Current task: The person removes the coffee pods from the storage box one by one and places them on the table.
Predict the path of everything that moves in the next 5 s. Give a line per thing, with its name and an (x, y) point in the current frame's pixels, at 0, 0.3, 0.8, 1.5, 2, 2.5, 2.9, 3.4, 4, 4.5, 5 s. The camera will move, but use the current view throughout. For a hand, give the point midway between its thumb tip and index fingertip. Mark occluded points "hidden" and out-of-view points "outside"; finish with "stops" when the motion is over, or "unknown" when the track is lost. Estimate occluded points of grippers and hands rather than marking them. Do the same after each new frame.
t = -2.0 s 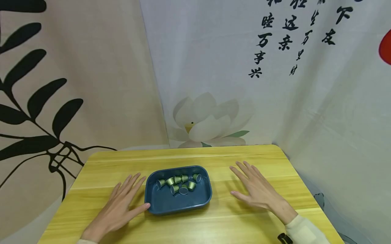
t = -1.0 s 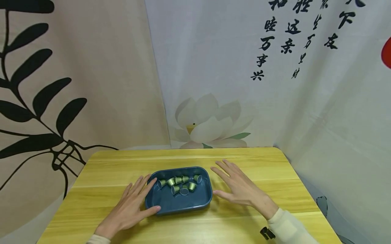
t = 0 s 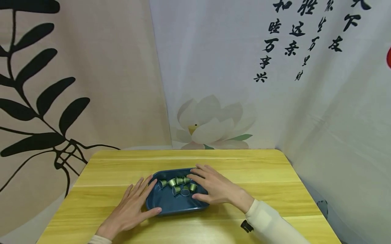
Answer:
green coffee pod: (185, 191) (185, 191) (185, 191) (185, 191) (186, 192) (186, 194) (185, 190) (194, 182) (222, 177) (228, 182) (226, 185)
right hand: (186, 186) (184, 188) (182, 191) (181, 193) (182, 192) (179, 193) (179, 190) (189, 183) (216, 178) (222, 184) (221, 186)

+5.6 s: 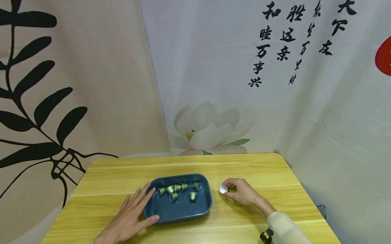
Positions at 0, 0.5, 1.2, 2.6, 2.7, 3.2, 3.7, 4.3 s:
right hand: (218, 191) (218, 191) (218, 185) (185, 186) (183, 187) (174, 191) (170, 196) (167, 200)

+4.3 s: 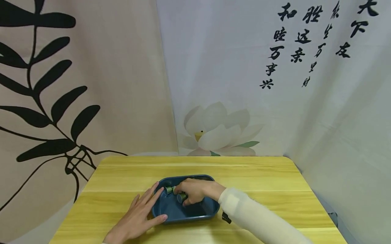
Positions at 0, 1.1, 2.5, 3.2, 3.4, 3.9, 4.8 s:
green coffee pod: (181, 197) (181, 199) (187, 194) (200, 186) (207, 183) (225, 181) (244, 184)
right hand: (174, 200) (173, 202) (181, 194) (195, 187) (201, 185) (219, 182) (238, 185)

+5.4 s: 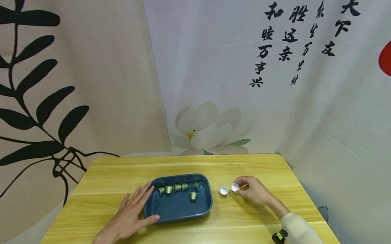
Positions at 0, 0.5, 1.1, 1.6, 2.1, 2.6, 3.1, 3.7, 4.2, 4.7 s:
right hand: (230, 189) (229, 190) (229, 189) (225, 181) (207, 180) (192, 189) (188, 196) (187, 197) stops

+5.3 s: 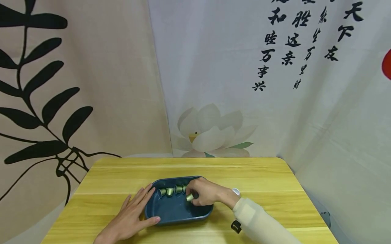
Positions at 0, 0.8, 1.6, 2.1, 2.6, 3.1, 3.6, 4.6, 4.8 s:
green coffee pod: (191, 197) (193, 191) (216, 186) (232, 186) (243, 185) (247, 190) stops
right hand: (185, 198) (188, 191) (209, 188) (224, 187) (235, 187) (239, 190) stops

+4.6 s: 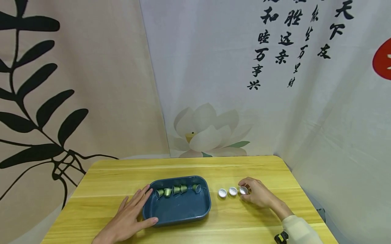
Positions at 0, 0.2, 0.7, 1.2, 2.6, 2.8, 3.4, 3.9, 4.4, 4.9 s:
right hand: (235, 191) (234, 190) (233, 186) (229, 182) (193, 190) (192, 190) (190, 191) (193, 191) (193, 192) (192, 186)

